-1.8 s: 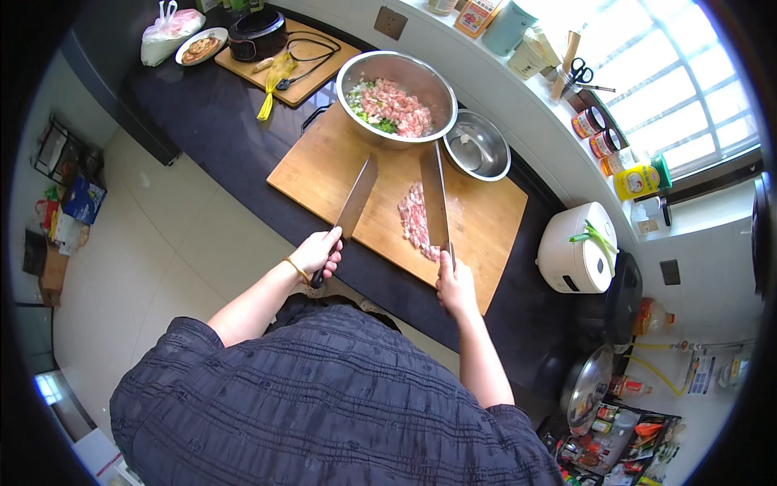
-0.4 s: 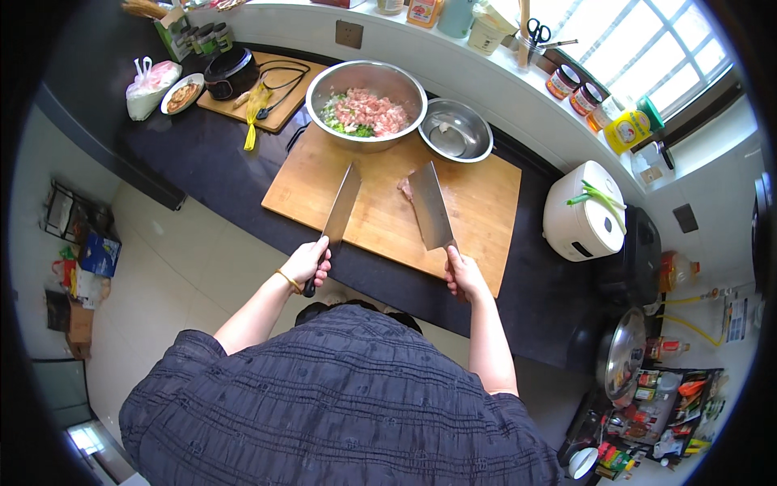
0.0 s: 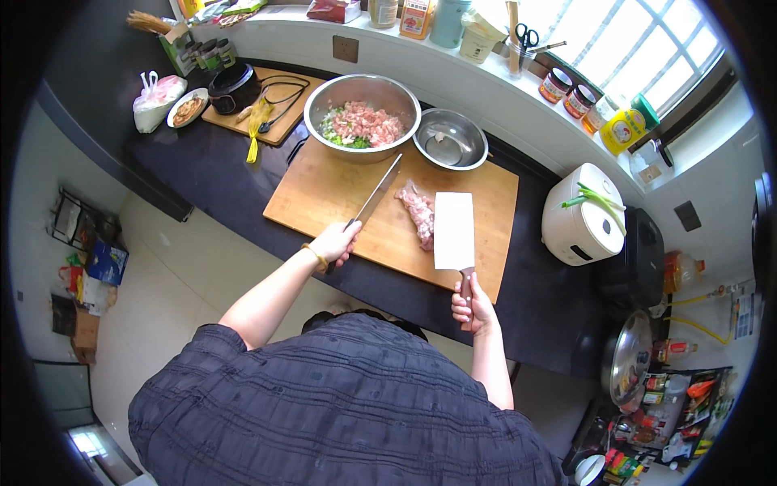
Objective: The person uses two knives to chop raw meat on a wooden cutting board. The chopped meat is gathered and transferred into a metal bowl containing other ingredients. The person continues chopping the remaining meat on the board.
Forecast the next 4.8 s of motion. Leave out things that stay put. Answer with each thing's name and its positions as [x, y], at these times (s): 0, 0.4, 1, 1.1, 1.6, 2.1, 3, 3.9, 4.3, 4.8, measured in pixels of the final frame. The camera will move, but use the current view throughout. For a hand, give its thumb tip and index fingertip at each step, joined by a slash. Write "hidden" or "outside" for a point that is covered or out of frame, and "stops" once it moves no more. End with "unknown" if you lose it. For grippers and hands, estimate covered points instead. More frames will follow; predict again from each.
black-handled kitchen knife: [370, 202] [388, 200] [380, 234] [379, 234] [376, 222] [377, 224] [378, 222] [383, 222] [382, 222] [376, 225]
wooden-handled cleaver: [455, 239] [471, 264] [439, 283] [456, 273] [471, 252] [465, 236] [467, 229] [450, 232] [444, 228] [443, 218]
left hand: [360, 222]/[353, 240] [375, 218]/[356, 228] [363, 251]/[350, 267] [362, 254]/[351, 270] [365, 246]/[358, 264] [368, 244]/[361, 262] stops
right hand: [475, 273]/[459, 288] [478, 302]/[463, 317] [452, 322]/[454, 336] [463, 315]/[467, 329] [468, 291]/[471, 296] [465, 264]/[471, 273] [466, 261]/[473, 271] [453, 264]/[462, 265] [447, 261]/[457, 265] [442, 260]/[454, 264]

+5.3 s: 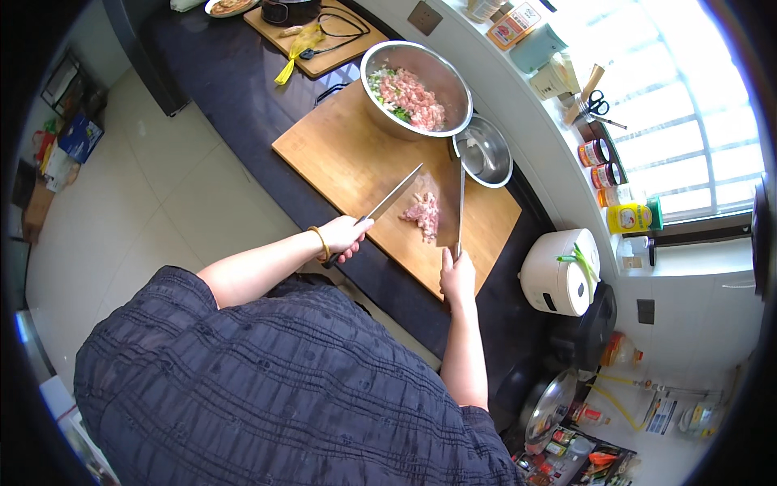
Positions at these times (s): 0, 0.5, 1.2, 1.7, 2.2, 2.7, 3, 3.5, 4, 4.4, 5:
black-handled kitchen knife: [385, 204] [384, 203] [379, 200] [375, 198] [375, 198] [367, 195] [366, 194] [364, 191] [366, 190] [374, 193] [391, 205]
wooden-handled cleaver: [453, 214] [444, 218] [450, 203] [436, 214] [443, 210] [435, 204] [433, 205] [458, 220] [465, 210] [446, 226] [454, 225]
left hand: [373, 221]/[359, 239] [370, 222]/[357, 240] [366, 218]/[354, 237] [365, 215]/[353, 235] [364, 215]/[353, 235] [355, 214]/[344, 233] [353, 213]/[343, 231] [348, 212]/[340, 231] [350, 210]/[340, 229] [359, 213]/[349, 232] [379, 226]/[370, 245]
right hand: [445, 251]/[450, 257] [442, 251]/[445, 262] [442, 239]/[448, 246] [435, 244]/[438, 256] [434, 255]/[439, 259] [429, 243]/[437, 250] [429, 242]/[434, 245] [450, 254]/[455, 262] [461, 250]/[465, 257] [447, 258]/[453, 265] [459, 260]/[464, 266]

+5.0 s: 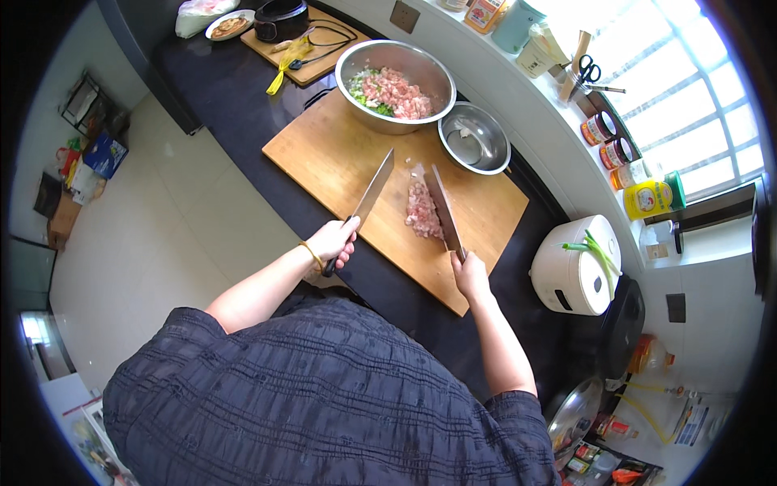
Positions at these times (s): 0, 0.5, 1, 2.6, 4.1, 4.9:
black-handled kitchen knife: [369, 197] [390, 183] [403, 203] [415, 204] [422, 197] [409, 203]
wooden-handled cleaver: [446, 216] [470, 245] [469, 252] [444, 229] [438, 231] [442, 237]
left hand: [358, 218]/[351, 238] [379, 198]/[367, 215] [382, 228]/[368, 247] [407, 221]/[387, 242] [401, 231]/[392, 236] [394, 224]/[379, 243]
right hand: [452, 253]/[461, 260] [467, 282]/[465, 289] [460, 290]/[458, 293] [431, 263]/[439, 267] [415, 268]/[404, 281] [427, 268]/[414, 284]

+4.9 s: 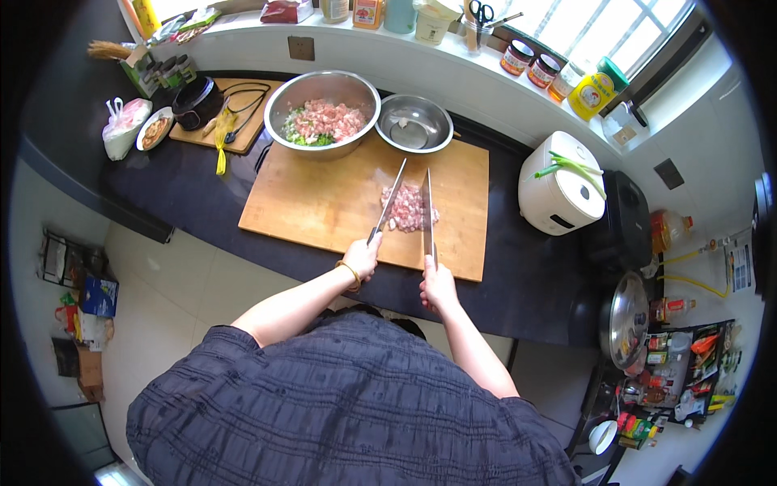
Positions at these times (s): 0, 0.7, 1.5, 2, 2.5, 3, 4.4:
black-handled kitchen knife: [386, 208] [389, 196] [385, 207] [388, 198] [351, 198] [373, 204] [386, 207]
wooden-handled cleaver: [429, 222] [439, 217] [416, 225] [427, 211] [460, 235] [403, 222] [424, 214]
left hand: [382, 232]/[378, 254] [379, 231]/[375, 253] [379, 235]/[372, 255] [378, 237]/[372, 259] [348, 216]/[347, 240] [364, 226]/[362, 250] [386, 226]/[385, 251]
right hand: [429, 255]/[425, 274] [438, 257]/[433, 276] [422, 259]/[419, 279] [428, 259]/[422, 279] [468, 266]/[452, 285] [400, 261]/[410, 272] [435, 241]/[437, 264]

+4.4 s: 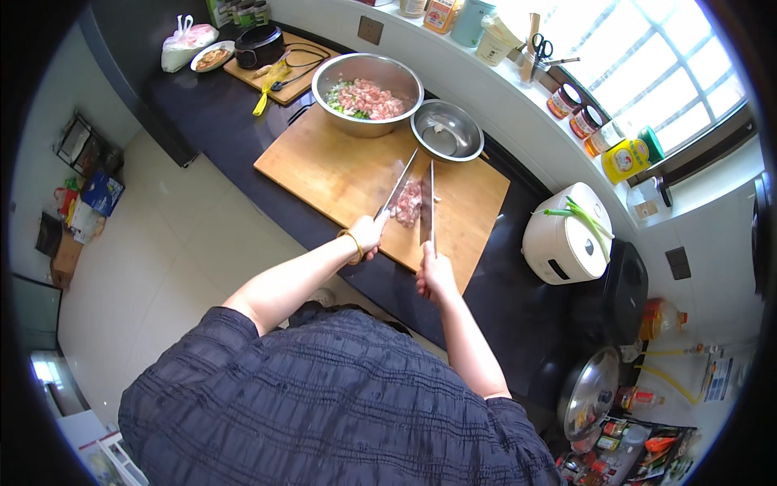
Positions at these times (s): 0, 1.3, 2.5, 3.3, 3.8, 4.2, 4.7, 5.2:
black-handled kitchen knife: [393, 194] [396, 187] [388, 189] [362, 183] stops
wooden-handled cleaver: [427, 213] [429, 210] [447, 200] [433, 184] [421, 194] [438, 197] [441, 185] [465, 230]
left hand: [388, 212]/[378, 235] [387, 212]/[380, 237] [375, 210]/[364, 232] [357, 202]/[347, 227] stops
right hand: [428, 242]/[423, 265] [420, 244]/[411, 266] [448, 248]/[439, 270] [447, 230]/[444, 256] [442, 228]/[444, 254] [452, 231]/[454, 256] [457, 227]/[459, 252] [475, 267]/[469, 278]

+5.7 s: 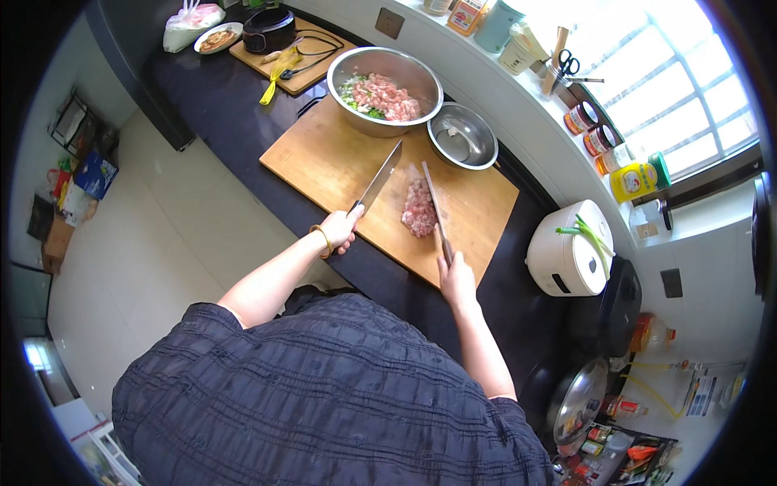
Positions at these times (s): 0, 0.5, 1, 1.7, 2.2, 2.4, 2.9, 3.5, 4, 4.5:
wooden-handled cleaver: [436, 211] [444, 222] [446, 197] [441, 214] [453, 192] [445, 203] [442, 210] [418, 206] [447, 210] [436, 216]
left hand: [362, 206]/[353, 228] [361, 206]/[353, 229] [364, 206]/[354, 228] [366, 207]/[354, 229] [366, 204]/[355, 229] [364, 205]/[354, 229] [366, 204]/[354, 228] [370, 204]/[368, 231] [364, 212]/[354, 237] [368, 214]/[357, 239]
right hand: [439, 260]/[452, 263] [457, 278]/[467, 281] [457, 239]/[456, 258] [448, 247]/[453, 261] [453, 241]/[455, 256] [453, 239]/[457, 261] [450, 242]/[453, 259] [421, 256]/[427, 270] [451, 253]/[456, 269] [440, 248]/[444, 266]

